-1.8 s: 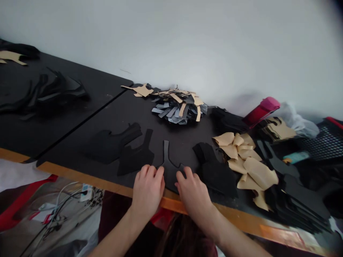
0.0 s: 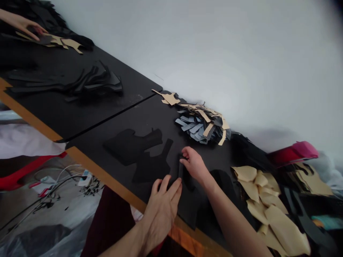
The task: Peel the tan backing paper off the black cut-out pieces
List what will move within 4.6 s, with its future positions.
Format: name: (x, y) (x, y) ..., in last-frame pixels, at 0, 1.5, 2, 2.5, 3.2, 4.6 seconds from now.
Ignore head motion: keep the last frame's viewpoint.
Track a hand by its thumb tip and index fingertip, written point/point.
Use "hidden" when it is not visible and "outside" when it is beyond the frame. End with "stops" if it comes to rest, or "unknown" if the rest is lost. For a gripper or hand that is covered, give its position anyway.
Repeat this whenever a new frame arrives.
black cut-out piece with grey layer: (185, 196) (202, 197) outside (315, 224) hidden hidden
left hand: (172, 200)/(183, 186) (203, 212)/(186, 187) unknown
right hand: (183, 160)/(181, 154) (219, 202)/(226, 183) outside (332, 227)/(328, 219) (254, 155)/(256, 150) (270, 142)/(266, 138)

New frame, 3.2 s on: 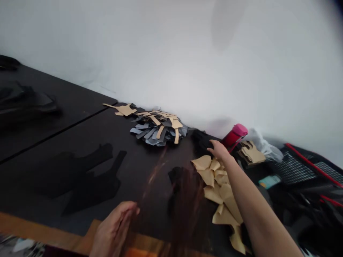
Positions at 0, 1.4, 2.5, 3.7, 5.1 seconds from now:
dark grey adhesive cut-out piece: hidden (188, 134) (134, 221) (124, 211) outside
right hand: (207, 145)/(209, 140) (199, 131)/(198, 129) (132, 251)/(130, 234) (129, 252)/(120, 248) outside

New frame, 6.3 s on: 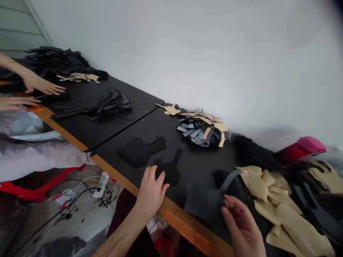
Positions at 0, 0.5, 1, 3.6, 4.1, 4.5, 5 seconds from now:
dark grey adhesive cut-out piece: (205, 201) (187, 197) (183, 193) (182, 190) (182, 189) (183, 192) (187, 193)
black fabric cut-out piece: (167, 172) (185, 187) stops
left hand: (165, 182)/(165, 174) (172, 195)/(170, 188) (169, 185)/(166, 182) unknown
right hand: (224, 209)/(226, 199) (200, 201)/(201, 194) (197, 196)/(197, 190) (195, 193)/(189, 187) (194, 192)/(188, 188) (194, 195)/(188, 191) (203, 178)/(203, 170)

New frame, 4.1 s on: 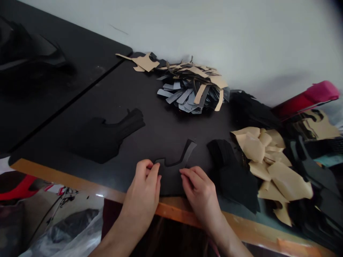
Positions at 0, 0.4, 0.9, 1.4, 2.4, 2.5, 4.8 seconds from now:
dark grey adhesive cut-out piece: (171, 176) (173, 178) (178, 177) (182, 174) (175, 182) (175, 183) hidden
black fabric cut-out piece: (171, 170) (171, 170) (171, 170) (171, 170) (175, 185) (175, 187) hidden
left hand: (157, 175)/(161, 166) (159, 176)/(165, 168) (161, 180)/(171, 170) (170, 183)/(182, 174) (156, 179)/(165, 155) (158, 179)/(160, 152) (105, 156)/(104, 140)
right hand: (187, 176)/(179, 172) (186, 178)/(179, 173) (196, 157)/(196, 147) (194, 144)/(193, 145) (195, 143)/(201, 137) (199, 143)/(204, 135) (250, 174)/(242, 170)

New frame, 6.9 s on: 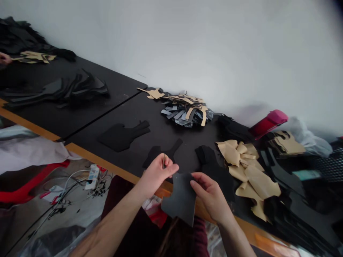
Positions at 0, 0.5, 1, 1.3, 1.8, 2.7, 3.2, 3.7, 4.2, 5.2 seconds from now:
dark grey adhesive cut-out piece: (181, 198) (189, 172) (183, 174) (182, 175) (183, 180) (237, 173) (233, 169) (228, 164) (162, 174) (160, 158)
tan backing paper: hidden (197, 158) (193, 163) (202, 172) (187, 173) (197, 169) (230, 149) (248, 160) stops
left hand: (174, 159)/(168, 166) (174, 183)/(171, 177) (171, 180)/(168, 181) (173, 184)/(173, 183) (182, 193)/(184, 199) (195, 165)/(189, 169) (230, 143)/(224, 144) (225, 167)/(220, 159) (152, 174)/(151, 163) (151, 155)/(154, 151)
right hand: (191, 181)/(187, 178) (201, 180)/(203, 180) (192, 185)/(198, 183) (190, 190)/(192, 183) (189, 197)/(186, 189) (262, 174)/(251, 176) unknown

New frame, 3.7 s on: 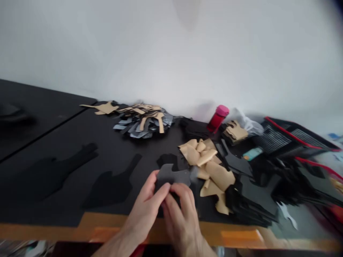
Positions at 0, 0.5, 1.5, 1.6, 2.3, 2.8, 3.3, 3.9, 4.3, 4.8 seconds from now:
dark grey adhesive cut-out piece: (175, 176) (99, 217) (105, 190) (105, 190) (108, 187) (108, 187) stops
left hand: (168, 182)/(168, 172) (83, 223)/(88, 204) (92, 190)/(97, 184) (92, 190)/(98, 182) (94, 188)/(99, 182) (95, 190)/(101, 183) (97, 189)/(100, 185) (97, 189)/(99, 187) (92, 193)/(91, 183) (92, 196)/(98, 189)
right hand: (170, 205)/(162, 193) (118, 214)/(111, 208) (119, 184)/(117, 180) (119, 183)/(117, 179) (121, 181)/(118, 177) (121, 181)/(118, 177) (122, 180)/(121, 178) (124, 180)/(122, 177) (124, 181)/(123, 177) (123, 183)/(123, 181)

